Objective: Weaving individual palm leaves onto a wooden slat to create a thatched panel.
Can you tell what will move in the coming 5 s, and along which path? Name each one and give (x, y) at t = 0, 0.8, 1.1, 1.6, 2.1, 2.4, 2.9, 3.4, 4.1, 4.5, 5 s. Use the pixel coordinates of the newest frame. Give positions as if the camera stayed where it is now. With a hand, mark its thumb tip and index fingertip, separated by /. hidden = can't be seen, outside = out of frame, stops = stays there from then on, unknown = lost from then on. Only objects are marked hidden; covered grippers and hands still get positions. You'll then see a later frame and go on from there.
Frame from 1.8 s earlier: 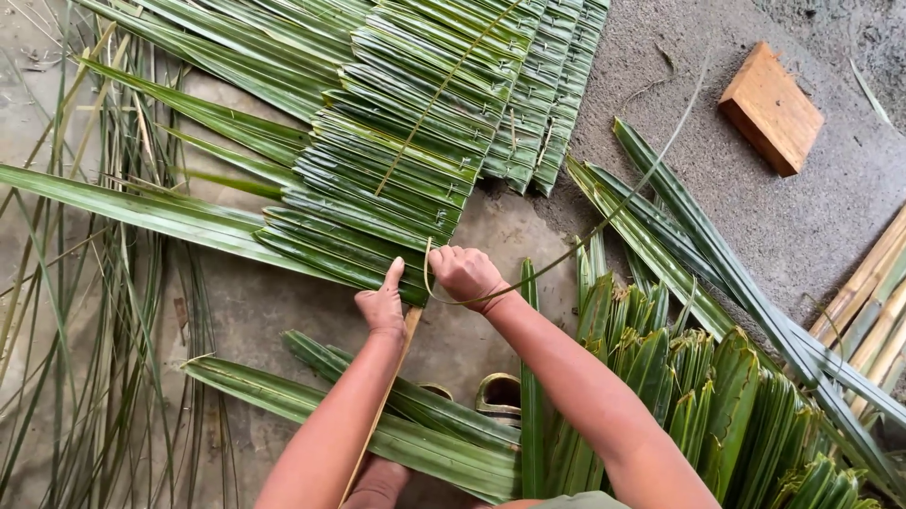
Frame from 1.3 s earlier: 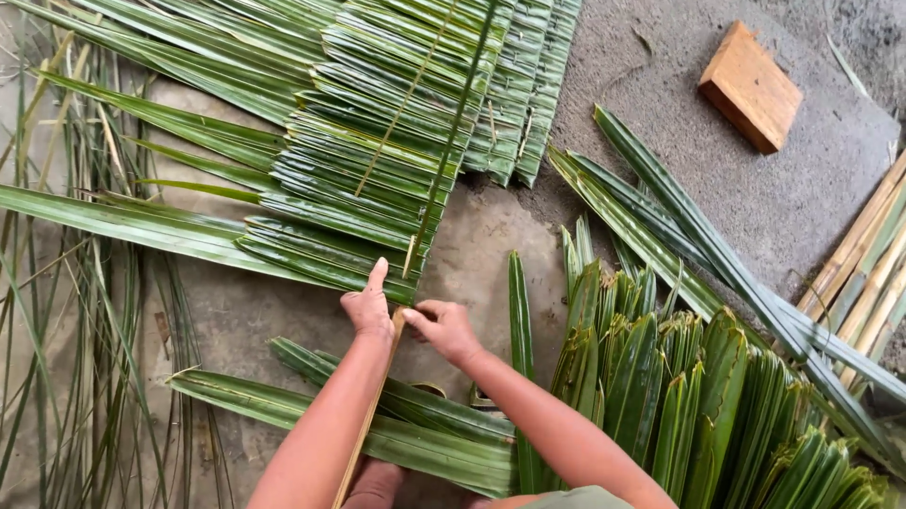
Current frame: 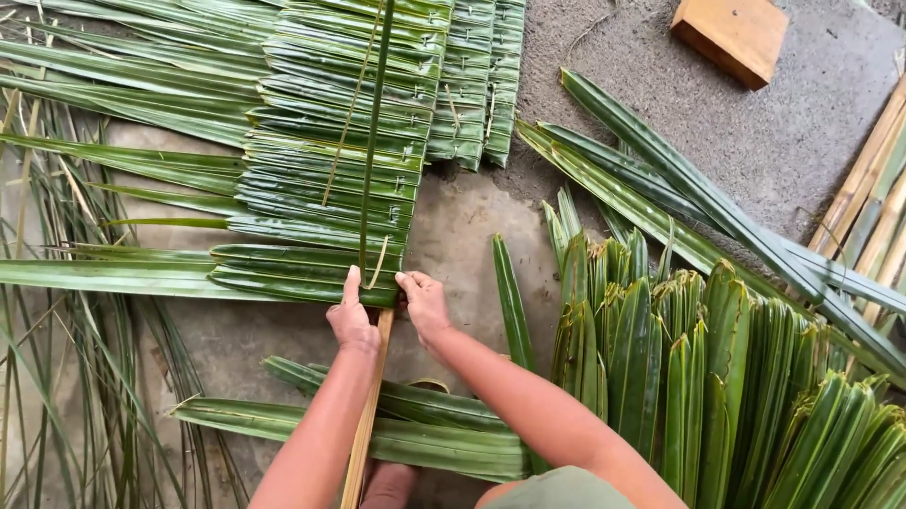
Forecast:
long thin stitching strip: (372, 141) (458, 139) (418, 141) (488, 128) (464, 131) (489, 136) (465, 145) (430, 136) (431, 139) (402, 137) (417, 141)
right hand: (397, 270)/(391, 277) (397, 273)/(394, 272) (399, 270)/(388, 255) (407, 257)/(406, 259) (400, 256)/(407, 259) (403, 253)/(407, 255) (392, 299)/(390, 305) (394, 281)/(391, 286) (397, 275)/(392, 279) (400, 269)/(396, 273) (408, 255)/(404, 260)

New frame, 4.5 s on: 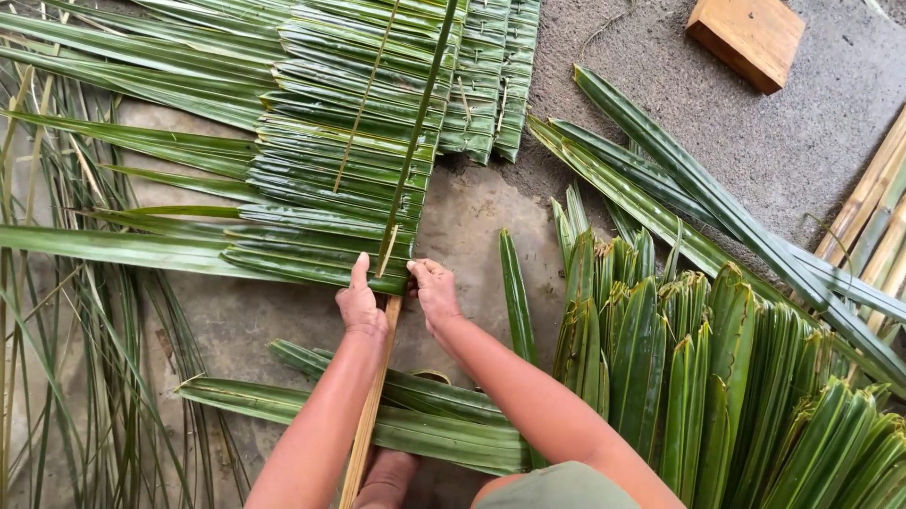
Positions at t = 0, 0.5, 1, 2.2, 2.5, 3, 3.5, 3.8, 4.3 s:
long thin stitching strip: (418, 130) (433, 135) (428, 135) (347, 131) (442, 125) (488, 130) (379, 122) (494, 96) (466, 79)
left hand: (382, 239)/(371, 270) (377, 248)/(360, 275) (384, 245)/(374, 273) (383, 239)/(374, 264) (390, 232)/(383, 261) (389, 230)/(379, 255) (392, 236)/(379, 248) (391, 238)/(372, 257) (393, 240)/(376, 257)
right hand: (410, 263)/(405, 266) (419, 249)/(415, 254) (411, 253)/(410, 254) (404, 288)/(416, 266) (407, 281)/(414, 266) (400, 228)/(407, 220) (391, 231)/(404, 219) (389, 237)/(404, 230) (392, 242)/(407, 243)

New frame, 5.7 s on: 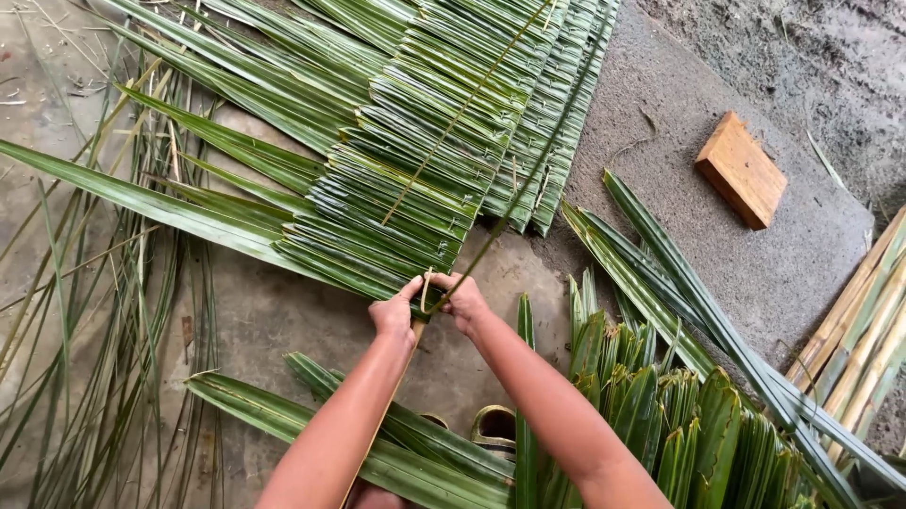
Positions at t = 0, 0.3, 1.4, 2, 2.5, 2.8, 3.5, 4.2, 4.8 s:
palm leaf thatch panel on wooden slat: (412, 181) (413, 184) (413, 183) (408, 180) (419, 170) (420, 168) (421, 168) (421, 162) (440, 164)
long thin stitching strip: (535, 167) (522, 149) (555, 250) (480, 341) (508, 232) (534, 241) (505, 268) (353, 352) (304, 357)
left hand: (437, 275)/(415, 289) (431, 274)/(411, 289) (424, 275)/(404, 291) (421, 274)/(402, 296) (435, 269)/(416, 280) (433, 266)/(415, 279) (429, 270)/(418, 284) (429, 263)/(414, 281) (440, 254)/(415, 273)
right hand: (425, 277)/(433, 281) (418, 271)/(426, 276) (413, 234)/(416, 223) (389, 202)/(393, 206) (442, 266)/(446, 267) (437, 268)/(443, 270) (434, 271)/(440, 276) (425, 271)/(434, 272) (415, 274)/(422, 270)

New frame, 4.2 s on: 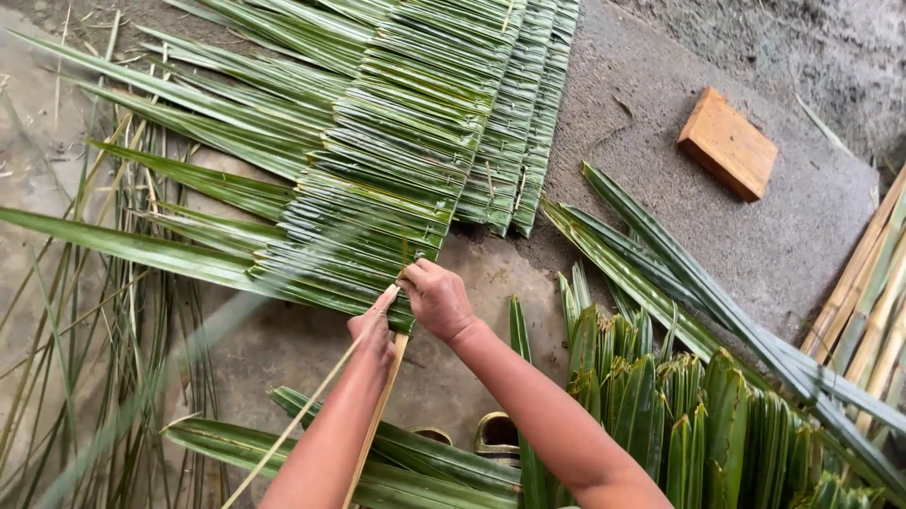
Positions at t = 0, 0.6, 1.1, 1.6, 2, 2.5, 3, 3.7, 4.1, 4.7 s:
palm leaf thatch panel on wooden slat: (385, 177) (398, 177) (400, 171) (396, 171) (394, 173) (394, 177) (391, 177) (368, 155) (368, 171) (370, 176)
long thin stitching strip: (333, 375) (284, 384) (294, 380) (297, 383) (297, 386) (306, 389) (320, 397) (348, 405) (381, 280) (407, 186)
left hand: (404, 276)/(394, 295) (408, 267)/(389, 288) (408, 261)/(380, 291) (406, 266)/(383, 291) (407, 265)/(383, 290) (407, 269)/(384, 291) (399, 269)/(377, 292) (387, 281)/(371, 301) (389, 281)/(373, 306) (376, 267)/(365, 291)
right hand: (398, 285)/(407, 285) (392, 289)/(399, 284) (406, 309)/(408, 319) (407, 296)/(411, 298) (402, 301)/(405, 304) (397, 304)/(401, 308) (428, 295)/(430, 303) (388, 439)/(382, 431) unknown

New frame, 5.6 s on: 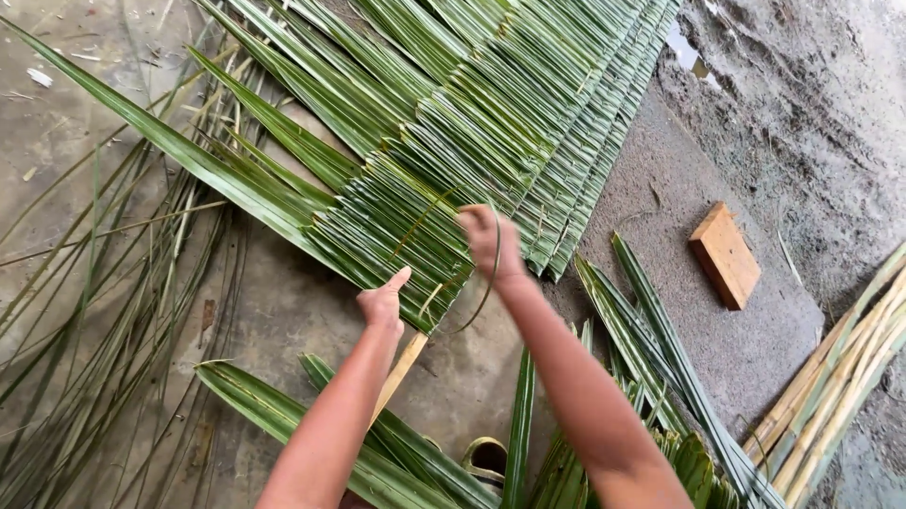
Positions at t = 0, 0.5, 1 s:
palm leaf thatch panel on wooden slat: (428, 187) (438, 196) (452, 191)
long thin stitching strip: (488, 205) (423, 285) (421, 259)
left hand: (410, 274)/(384, 291) (429, 286)/(412, 290) (433, 285)/(402, 310)
right hand: (449, 230)/(451, 226) (437, 344)/(437, 353) (439, 347)/(428, 345)

